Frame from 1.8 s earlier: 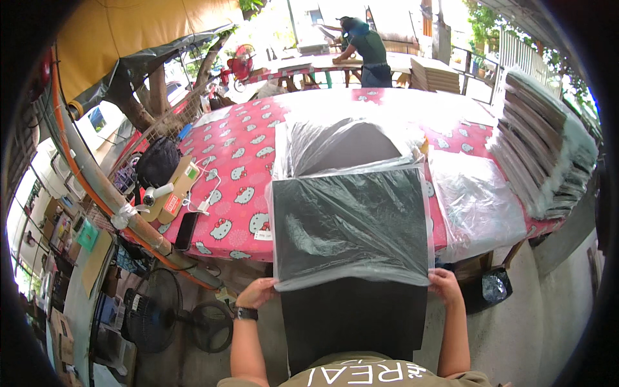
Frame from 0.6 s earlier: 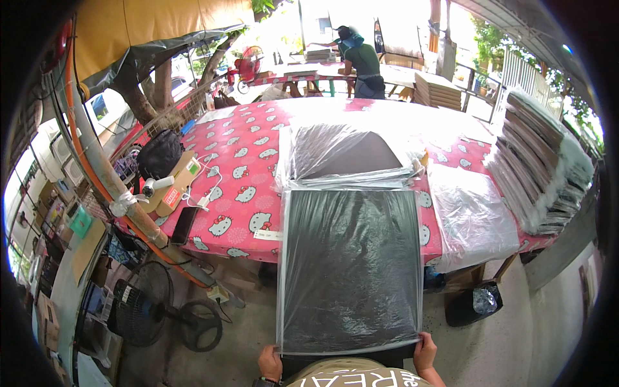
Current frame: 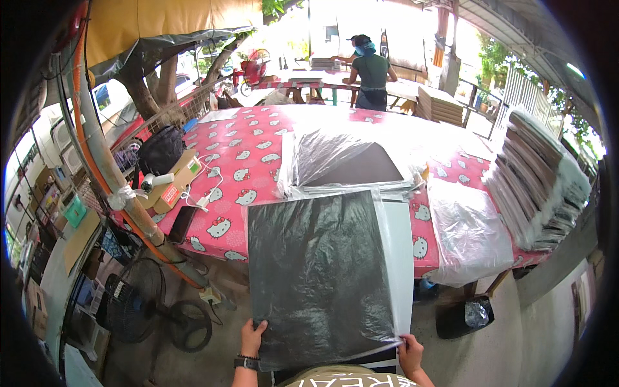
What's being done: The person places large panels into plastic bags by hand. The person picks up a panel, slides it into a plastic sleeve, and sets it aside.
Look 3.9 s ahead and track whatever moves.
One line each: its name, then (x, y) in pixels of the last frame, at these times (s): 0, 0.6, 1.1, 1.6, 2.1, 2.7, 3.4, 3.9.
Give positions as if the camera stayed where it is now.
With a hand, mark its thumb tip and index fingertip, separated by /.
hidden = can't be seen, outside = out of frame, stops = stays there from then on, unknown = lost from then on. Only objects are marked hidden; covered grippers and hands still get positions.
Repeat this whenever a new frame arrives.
large black and white panel: (321, 276) (332, 262) (427, 228) (364, 72) (337, 146) (348, 159) stops
clear plastic bag: (324, 274) (332, 262) (427, 228) (364, 72) (337, 146) (348, 159) stops
clear plastic bag: (468, 227) (468, 227) (468, 227) (468, 227) (468, 227) (468, 227) (479, 227) (449, 269)
left hand: (265, 321)/(263, 315) (296, 330)/(292, 315) (322, 345)/(325, 339) (304, 337)/(306, 331) (292, 346)/(298, 341) (302, 347)/(306, 338) (296, 305)/(296, 297) (380, 309)/(380, 302)
right hand: (402, 343)/(402, 339) (391, 338)/(379, 324) (514, 274)/(530, 261) (367, 81)/(352, 72) (355, 166)/(343, 162) (408, 236)/(408, 232) (478, 266)/(480, 260) (427, 260)/(416, 250)

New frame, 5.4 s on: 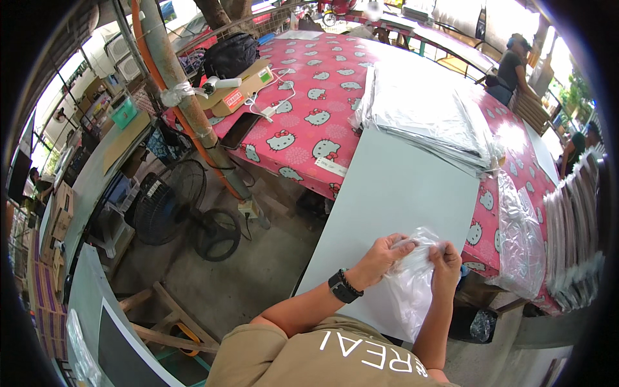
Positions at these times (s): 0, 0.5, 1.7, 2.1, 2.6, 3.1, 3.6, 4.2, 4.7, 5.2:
large black and white panel: (397, 218) (397, 218) (397, 218) (397, 218) (397, 218) (397, 218) (397, 218) (394, 229) (398, 233) (386, 241)
clear plastic bag: (414, 279) (410, 277) (379, 274) (445, 303) (434, 313) (421, 216) (418, 172) (422, 163) (416, 202) (391, 242)
clear plastic bag: hidden hidden (297, 215) (316, 229) (309, 238) (314, 214) (326, 191) (314, 186) (301, 235) (279, 300)
left hand: (413, 243)/(415, 245) (389, 233)/(402, 240) (326, 220)/(342, 225) (279, 279)/(314, 271) (309, 253)/(317, 262) (322, 164)/(329, 145) (358, 132)/(363, 124) (329, 139)/(334, 145) (313, 212)/(316, 214) (295, 287)/(288, 290)
right hand: (434, 245)/(431, 248) (419, 243)/(416, 246) (398, 337)/(393, 329) (500, 292)/(490, 271) (503, 287)/(494, 278) (503, 260)/(497, 242) (478, 193)/(481, 180) (480, 202)/(476, 197) (460, 276)/(456, 277) (412, 341)/(410, 342)

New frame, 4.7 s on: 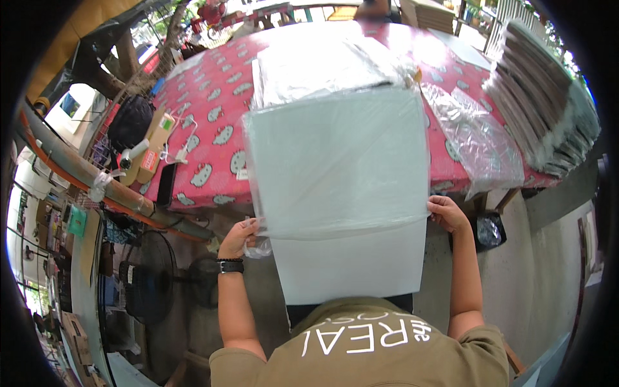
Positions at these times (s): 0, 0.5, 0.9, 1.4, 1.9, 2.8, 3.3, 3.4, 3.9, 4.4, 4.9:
large black and white panel: (343, 198) (343, 209) (346, 204) (361, 200) (506, 131) (312, 65) (329, 71) stops
clear plastic bag: (339, 163) (343, 209) (347, 204) (362, 200) (506, 131) (312, 65) (329, 70) stops
clear plastic bag: (258, 249) (278, 313) (281, 308) (293, 290) (285, 277) (271, 257) (251, 225) (265, 227) (299, 211) (305, 221) (316, 220)
left hand: (256, 223)/(261, 223) (284, 295)/(281, 300) (291, 292)/(287, 299) (350, 309)/(352, 298) (357, 296)/(361, 290) (294, 267)/(299, 263) (273, 206)/(284, 182) (304, 201)/(304, 174) (323, 205)/(322, 203) (326, 213)/(331, 199) (320, 195)/(319, 203)
right hand: (429, 205)/(426, 207) (421, 285)/(420, 287) (437, 270)/(435, 276) (448, 265)/(434, 256) (567, 236)/(574, 228) (325, 91)/(317, 90) (289, 233)/(282, 213) (304, 225)/(303, 216) (330, 214)/(333, 185) (338, 195)/(336, 198) (346, 193)/(346, 201)

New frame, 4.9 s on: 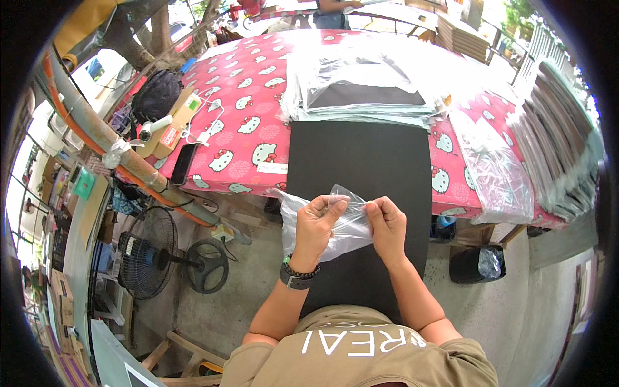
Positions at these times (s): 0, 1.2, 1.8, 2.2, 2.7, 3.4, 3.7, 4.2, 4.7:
large black and white panel: (360, 193) (360, 193) (360, 193) (360, 193) (360, 193) (364, 222) (363, 213) (351, 208) (348, 211)
clear plastic bag: (334, 224) (313, 272) (357, 266) (355, 251) (364, 147) (363, 147) (371, 125) (352, 187) (349, 211)
left hand: (343, 201)/(340, 208) (208, 205)/(222, 183) (200, 227)/(232, 213) (236, 237)/(249, 225) (288, 131)/(283, 115) (261, 141)/(264, 129) (264, 133)/(268, 133) (265, 255)/(273, 254) (265, 271)/(260, 265)
right hand: (368, 203)/(366, 211) (399, 320)/(386, 313) (460, 291)/(445, 273) (455, 266)/(433, 260) (429, 137)/(427, 124) (456, 148)/(456, 141) (450, 139)/(446, 139) (436, 265)/(431, 262) (412, 308)/(415, 308)

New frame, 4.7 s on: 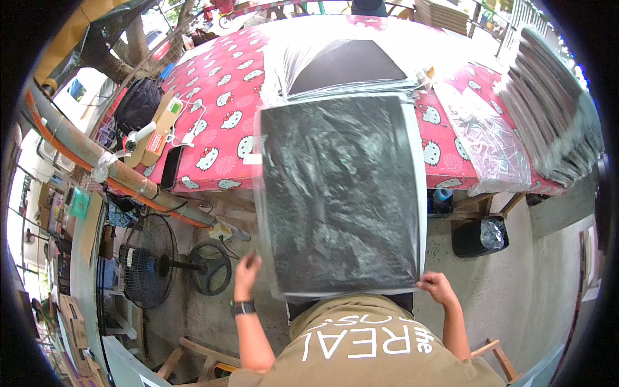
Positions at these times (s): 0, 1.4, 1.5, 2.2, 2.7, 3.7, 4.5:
large black and white panel: (340, 193) outside outside (335, 58) stops
clear plastic bag: (340, 193) outside outside (336, 59) stops
clear plastic bag: (486, 140) (486, 140) (486, 140) (486, 140) (487, 136) (433, 200) (409, 215)
left hand: (264, 264)/(258, 259) (246, 156)/(238, 149) (246, 156)/(240, 150) (244, 157)/(241, 151) (235, 157)/(231, 153) (370, 238)/(366, 228) (379, 197)/(374, 185)
right hand: (417, 286)/(420, 285) outside outside (358, 84)/(352, 79) (475, 182)/(484, 180) (414, 190)/(408, 181) (401, 192)/(405, 186)

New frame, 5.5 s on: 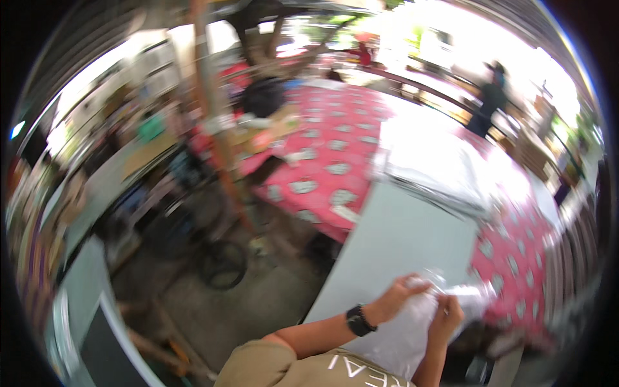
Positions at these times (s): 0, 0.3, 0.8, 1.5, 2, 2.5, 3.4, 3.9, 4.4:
large black and white panel: (401, 261) (401, 261) (401, 261) (401, 261) (401, 261) (401, 261) (401, 261) (400, 272) (395, 272)
clear plastic bag: (421, 314) (422, 290) (409, 290) (427, 301) (368, 308) (352, 309) (407, 232) (414, 224) (415, 230)
clear plastic bag: hidden hidden hidden (232, 285) (291, 245) (307, 243) (326, 240) (328, 236) (314, 265)
left hand: (425, 288)/(426, 280) (414, 286)/(418, 265) (370, 269)/(378, 261) (362, 285)/(359, 250) (297, 252)/(313, 258) (250, 229)/(277, 218) (352, 184)/(353, 169) (349, 180)/(353, 174) (329, 229)/(332, 231)
right hand: (440, 294)/(440, 304) (435, 275)/(431, 282) (446, 263)/(443, 260) (410, 282)/(410, 278) (439, 369)/(418, 366) (420, 375)/(408, 372) (474, 235)/(476, 224) (487, 229)/(489, 223) (476, 278)/(469, 274)

